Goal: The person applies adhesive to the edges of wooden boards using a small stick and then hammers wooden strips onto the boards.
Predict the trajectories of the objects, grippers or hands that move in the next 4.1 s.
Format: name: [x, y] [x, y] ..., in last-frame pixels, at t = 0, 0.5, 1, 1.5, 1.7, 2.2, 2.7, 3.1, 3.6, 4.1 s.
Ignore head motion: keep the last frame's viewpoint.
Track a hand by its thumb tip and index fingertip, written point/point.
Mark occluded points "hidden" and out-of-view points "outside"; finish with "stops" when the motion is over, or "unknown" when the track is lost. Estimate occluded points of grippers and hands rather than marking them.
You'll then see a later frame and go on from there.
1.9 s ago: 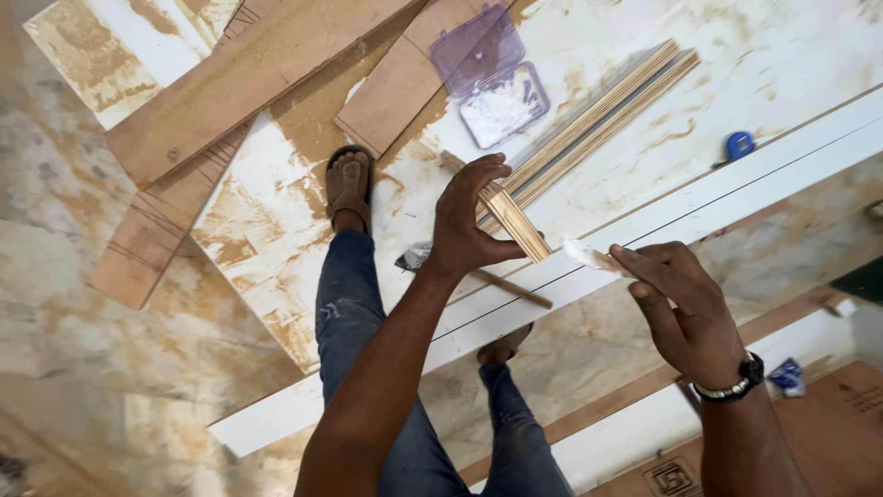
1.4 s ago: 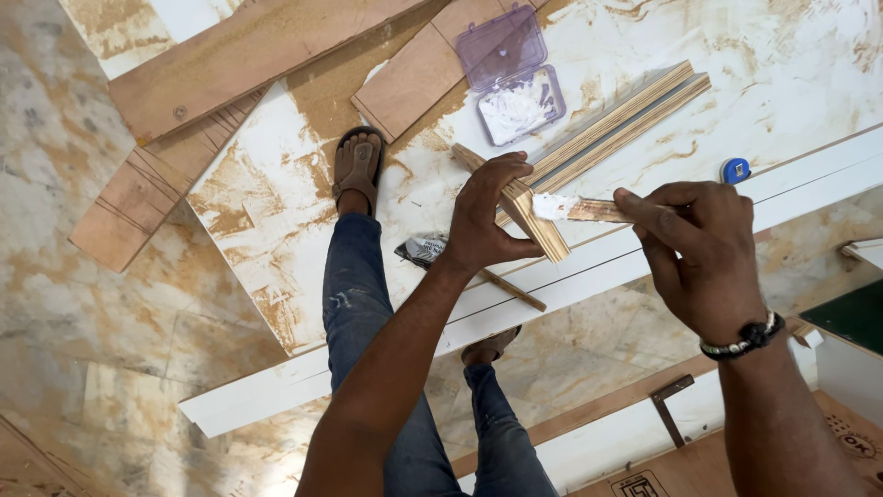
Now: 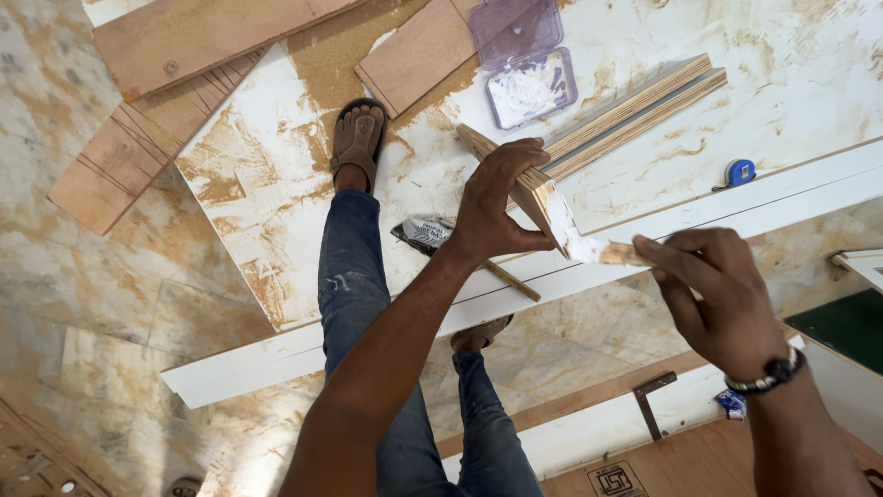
short white-faced plywood board: [530, 196] [533, 196] [530, 194] [538, 193] [538, 194] [532, 185] [525, 186] [528, 192] [507, 172] [508, 142]
small wooden glue stick: [621, 254] [613, 249] [611, 208] [601, 191] [612, 165] [638, 249] [611, 206] [602, 194] [541, 131] [509, 125]
left hand: [564, 239]/[546, 159] [564, 239]/[546, 158] [566, 230]/[542, 151] [566, 233]/[547, 154] [565, 232]/[544, 150] [566, 224]/[546, 145] [555, 218]/[536, 137] [559, 221]/[539, 145] [527, 226]/[509, 146] [518, 210]/[504, 109]
right hand: [662, 271]/[643, 244] [667, 268]/[636, 241] [658, 225]/[634, 201] [650, 209]/[625, 186] [665, 182]/[643, 154] [679, 267]/[658, 240] [664, 224]/[630, 197] [648, 212]/[619, 185] [535, 146]/[541, 142] [506, 243]/[509, 238]

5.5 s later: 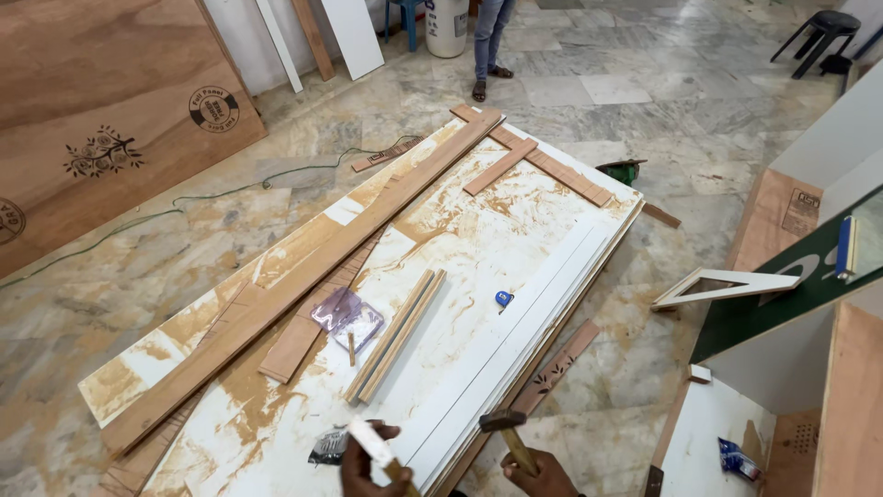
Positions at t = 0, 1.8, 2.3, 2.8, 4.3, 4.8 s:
short white-faced plywood board: [375, 445] outside outside outside outside outside
wooden-handled hammer: [516, 445] outside outside outside outside outside
long white-faced plywood strip with stamp: [531, 356] [531, 356] [531, 356] [531, 356] [531, 356] outside
left hand: [408, 470]/[379, 427] outside outside outside outside outside
right hand: [510, 460]/[513, 470] outside outside outside outside outside

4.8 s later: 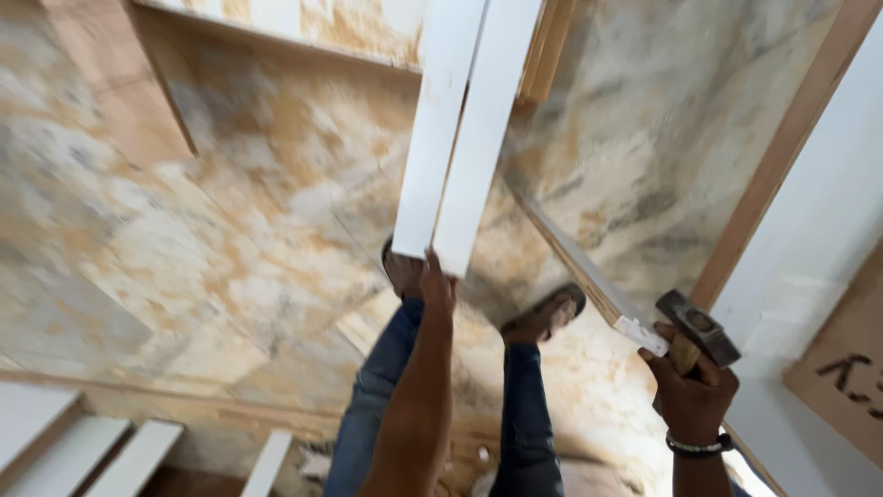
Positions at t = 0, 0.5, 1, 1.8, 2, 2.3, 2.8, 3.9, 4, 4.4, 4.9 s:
short white-faced plywood board: [590, 273] [592, 288] [597, 291] [603, 295] [599, 293] [591, 292] [590, 297] [606, 330] [612, 343] hidden hidden
wooden-handled hammer: [688, 348] [643, 335] [635, 339] [644, 339] [640, 336] [630, 336] [636, 338] [643, 355] [641, 358] [640, 365] [645, 375]
long white-faced plywood strip with stamp: [486, 131] [498, 29] [528, 33] [522, 31] [528, 29] [539, 35] [558, 35] [629, 245] stops
left hand: [428, 245]/[438, 241] [457, 304]/[468, 312] [478, 323]/[486, 335] [470, 323]/[479, 343] [478, 326]/[489, 349] [477, 323]/[507, 311] [477, 317]/[498, 303] [613, 377]/[590, 350] [619, 374]/[597, 351] [625, 356]/[608, 342] [625, 349]/[610, 339]
right hand: [644, 351]/[665, 330] [624, 352]/[640, 325] [614, 352]/[629, 328] [617, 355]/[639, 329] [621, 353]/[633, 326] [609, 353]/[627, 331] [609, 354]/[627, 328] [607, 370]/[621, 349] [609, 370]/[621, 352] [612, 372]/[624, 354] [613, 378]/[621, 357]

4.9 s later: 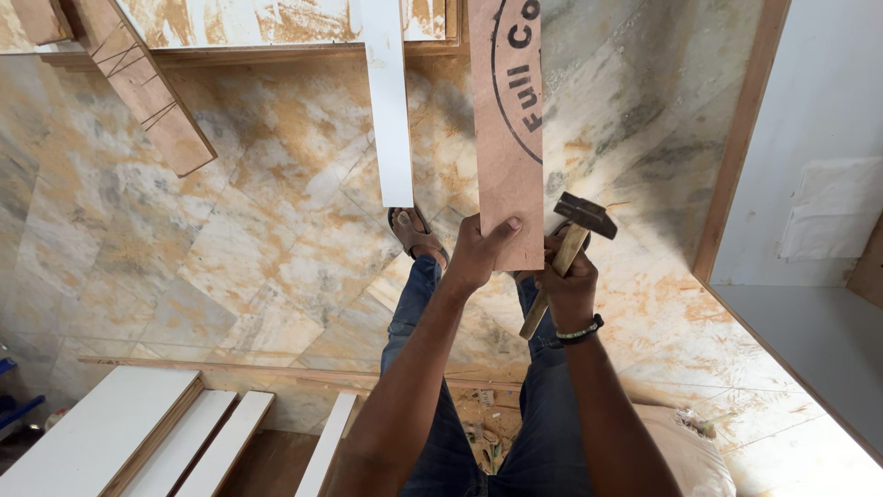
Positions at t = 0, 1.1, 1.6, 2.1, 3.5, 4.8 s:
long white-faced plywood strip with stamp: [508, 124] [513, 134] outside outside outside outside
left hand: [516, 220]/[520, 221] [522, 226]/[526, 226] [517, 220]/[523, 219] [517, 216]/[523, 214] [521, 209]/[524, 216] [503, 261]/[493, 259]

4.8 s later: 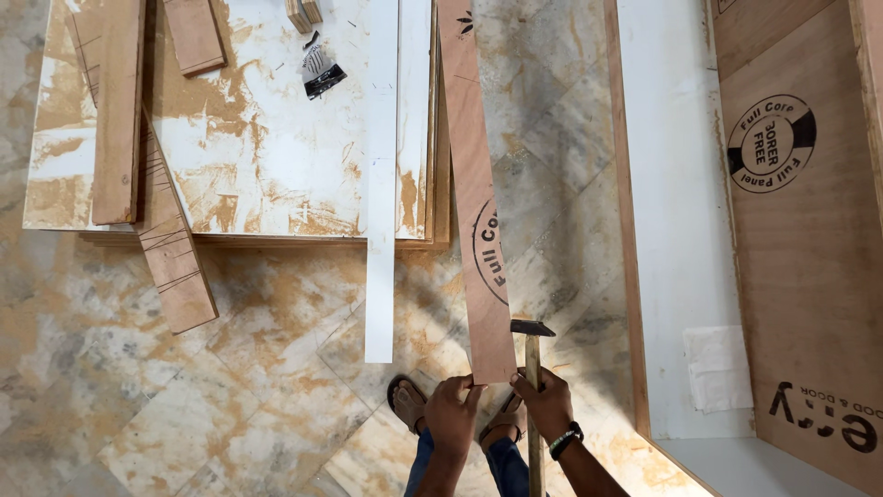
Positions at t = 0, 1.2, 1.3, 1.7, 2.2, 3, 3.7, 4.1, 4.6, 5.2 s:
wooden-handled hammer: [533, 384] [533, 351] [532, 354] [536, 350] [536, 346] [532, 350] [532, 362] [531, 371] [531, 378] [530, 350]
long white-faced plywood strip with stamp: [475, 186] [465, 124] [462, 118] [463, 104] [462, 107] [465, 111] [468, 126] [473, 148] [474, 161] [460, 104]
left hand: [481, 385]/[472, 384] [486, 379]/[468, 359] [487, 381]/[475, 368] [491, 381]/[482, 372] [504, 385]/[468, 330] [488, 378]/[476, 370] [486, 382]/[465, 361] [499, 383]/[471, 340] [507, 387]/[472, 341] [515, 368]/[490, 326]
right hand: [515, 375]/[516, 373] [509, 364]/[512, 363] [508, 362]/[513, 362] [511, 359]/[517, 361] [510, 359]/[514, 358] [506, 360]/[510, 360] [511, 365]/[515, 366] [512, 366]/[515, 366] [512, 367]/[514, 368] [502, 359]/[506, 360]

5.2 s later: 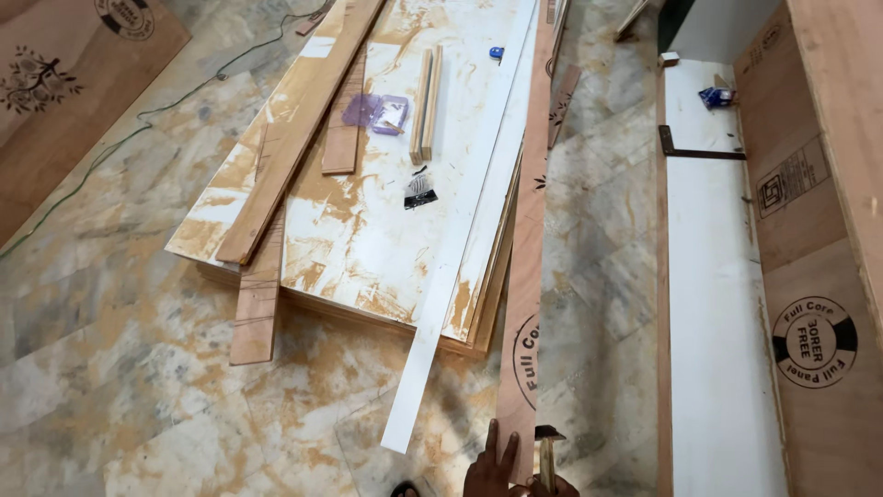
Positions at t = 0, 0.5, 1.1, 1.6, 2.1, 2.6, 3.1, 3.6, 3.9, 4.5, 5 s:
wooden-handled hammer: [546, 463] [546, 461] [551, 465] [550, 462] [549, 465] [549, 461] [558, 459] [556, 454] [559, 480] stops
long white-faced plywood strip with stamp: [527, 235] [530, 240] [533, 244] [533, 238] [532, 243] [531, 241] [528, 274] [526, 342] [525, 379] [526, 388] [523, 394]
left hand: [528, 479]/[513, 427] [523, 488]/[513, 428] [530, 491]/[516, 434] [526, 491]/[516, 432] [508, 472]/[486, 457] [510, 479]/[496, 457] [508, 479]/[489, 445] [510, 482]/[501, 443] [520, 476]/[514, 437] [521, 468]/[513, 436] [519, 469]/[513, 437]
right hand: [519, 463]/[521, 467] [523, 466]/[525, 469] [528, 470]/[532, 474] [527, 466]/[530, 471] [527, 469]/[530, 478] [528, 465]/[531, 471] [537, 473]/[541, 468] [537, 465]/[539, 455] [547, 460]/[551, 447] stops

